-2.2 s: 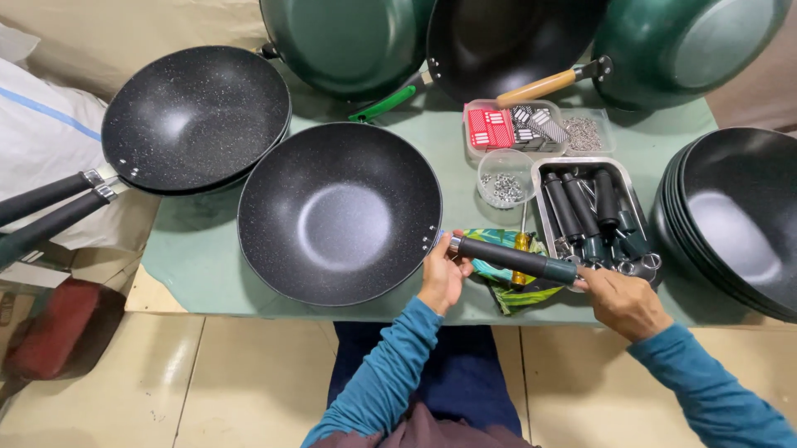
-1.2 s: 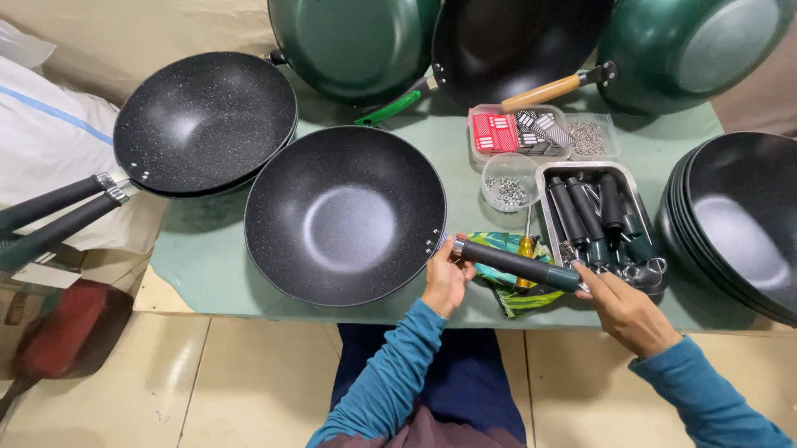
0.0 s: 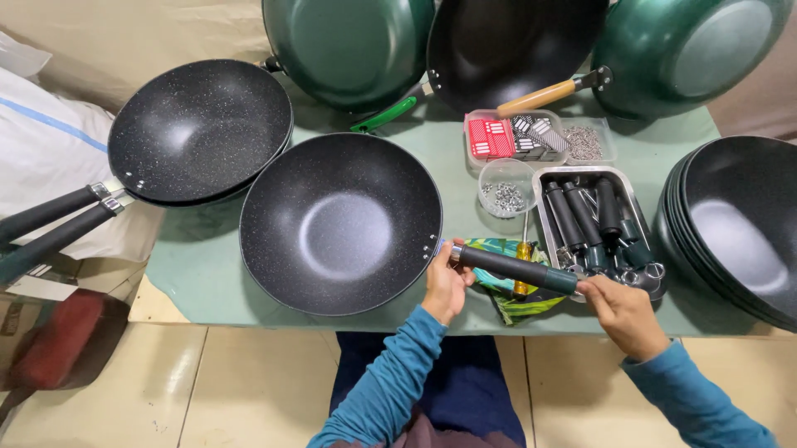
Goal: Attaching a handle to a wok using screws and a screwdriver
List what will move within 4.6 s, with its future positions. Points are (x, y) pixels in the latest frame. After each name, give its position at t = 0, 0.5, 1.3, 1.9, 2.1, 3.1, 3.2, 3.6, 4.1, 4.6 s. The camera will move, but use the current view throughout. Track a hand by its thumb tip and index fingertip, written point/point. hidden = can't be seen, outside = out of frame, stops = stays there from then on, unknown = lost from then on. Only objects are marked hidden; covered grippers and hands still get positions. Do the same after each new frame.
right hand: (585, 287)/(581, 283) (585, 281)/(584, 269) (580, 270)/(590, 285) (585, 286)/(581, 284) (578, 268)/(580, 296) (581, 271)/(577, 287) (583, 281)/(587, 269) (579, 291)/(579, 270) (584, 279)/(580, 270) (572, 290)/(576, 267)

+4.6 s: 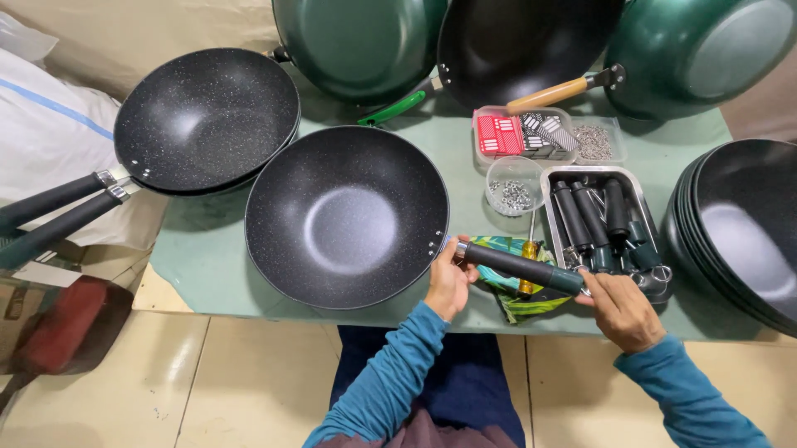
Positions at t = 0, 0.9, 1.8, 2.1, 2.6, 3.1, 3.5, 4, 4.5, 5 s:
paper hang tag with white back: hidden hidden hidden hidden hidden hidden (566, 139) (549, 141) (538, 150) (545, 152)
left hand: (454, 240)/(466, 242) (454, 239)/(466, 240) (455, 239)/(467, 240) (455, 238)/(470, 236) (490, 272)/(500, 277) (557, 176)/(568, 170) (550, 157)/(564, 150) (550, 148)/(545, 146) (533, 153)/(534, 144) (541, 157)/(544, 152)
right hand: (578, 294)/(583, 271) (588, 288)/(580, 282) (588, 286)/(581, 289) (590, 285)/(584, 285) (584, 284)/(581, 262) (574, 164)/(576, 162) (576, 148)/(584, 144) (566, 151)/(575, 152) (584, 142)/(589, 145) (590, 151)/(589, 153)

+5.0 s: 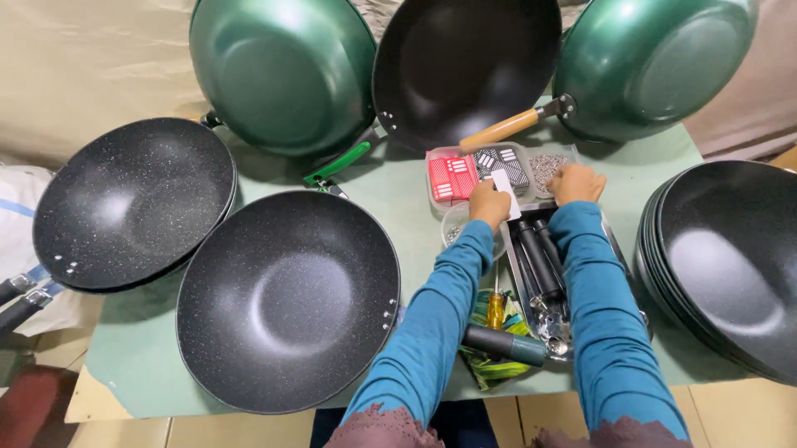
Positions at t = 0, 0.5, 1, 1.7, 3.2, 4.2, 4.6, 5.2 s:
paper hang tag with white back: (506, 194) (502, 199) (511, 211) (506, 359) (502, 236) (480, 401) (482, 428) (484, 447)
thin metal ball chain: hidden hidden (548, 218) (557, 387) hidden (504, 447) outside outside
left hand: (501, 200)/(505, 193) (500, 204)/(505, 197) (509, 217)/(509, 208) (508, 366)/(508, 341) (506, 235)/(499, 216) (473, 395)/(469, 384) (487, 428)/(482, 398) (493, 425)/(496, 404)
right hand: (556, 180)/(556, 181) (559, 160)/(560, 163) (557, 203)/(559, 203) (577, 392)/(580, 367) (540, 186)/(534, 175) (525, 419)/(526, 417) (513, 423)/(511, 425) (514, 423)/(514, 418)

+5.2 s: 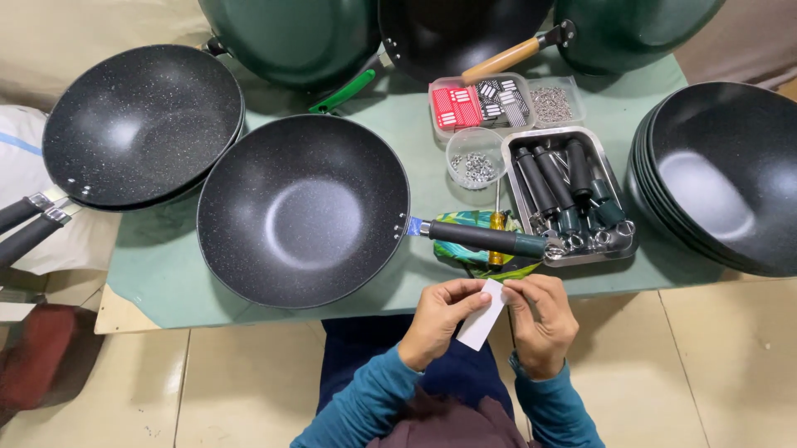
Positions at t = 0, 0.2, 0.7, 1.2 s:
thin metal ball chain: (509, 319) (507, 314) (498, 294) (511, 283)
right hand: (508, 286)/(508, 283) (505, 287)/(505, 280) (504, 289)/(503, 281) (525, 276)/(520, 280)

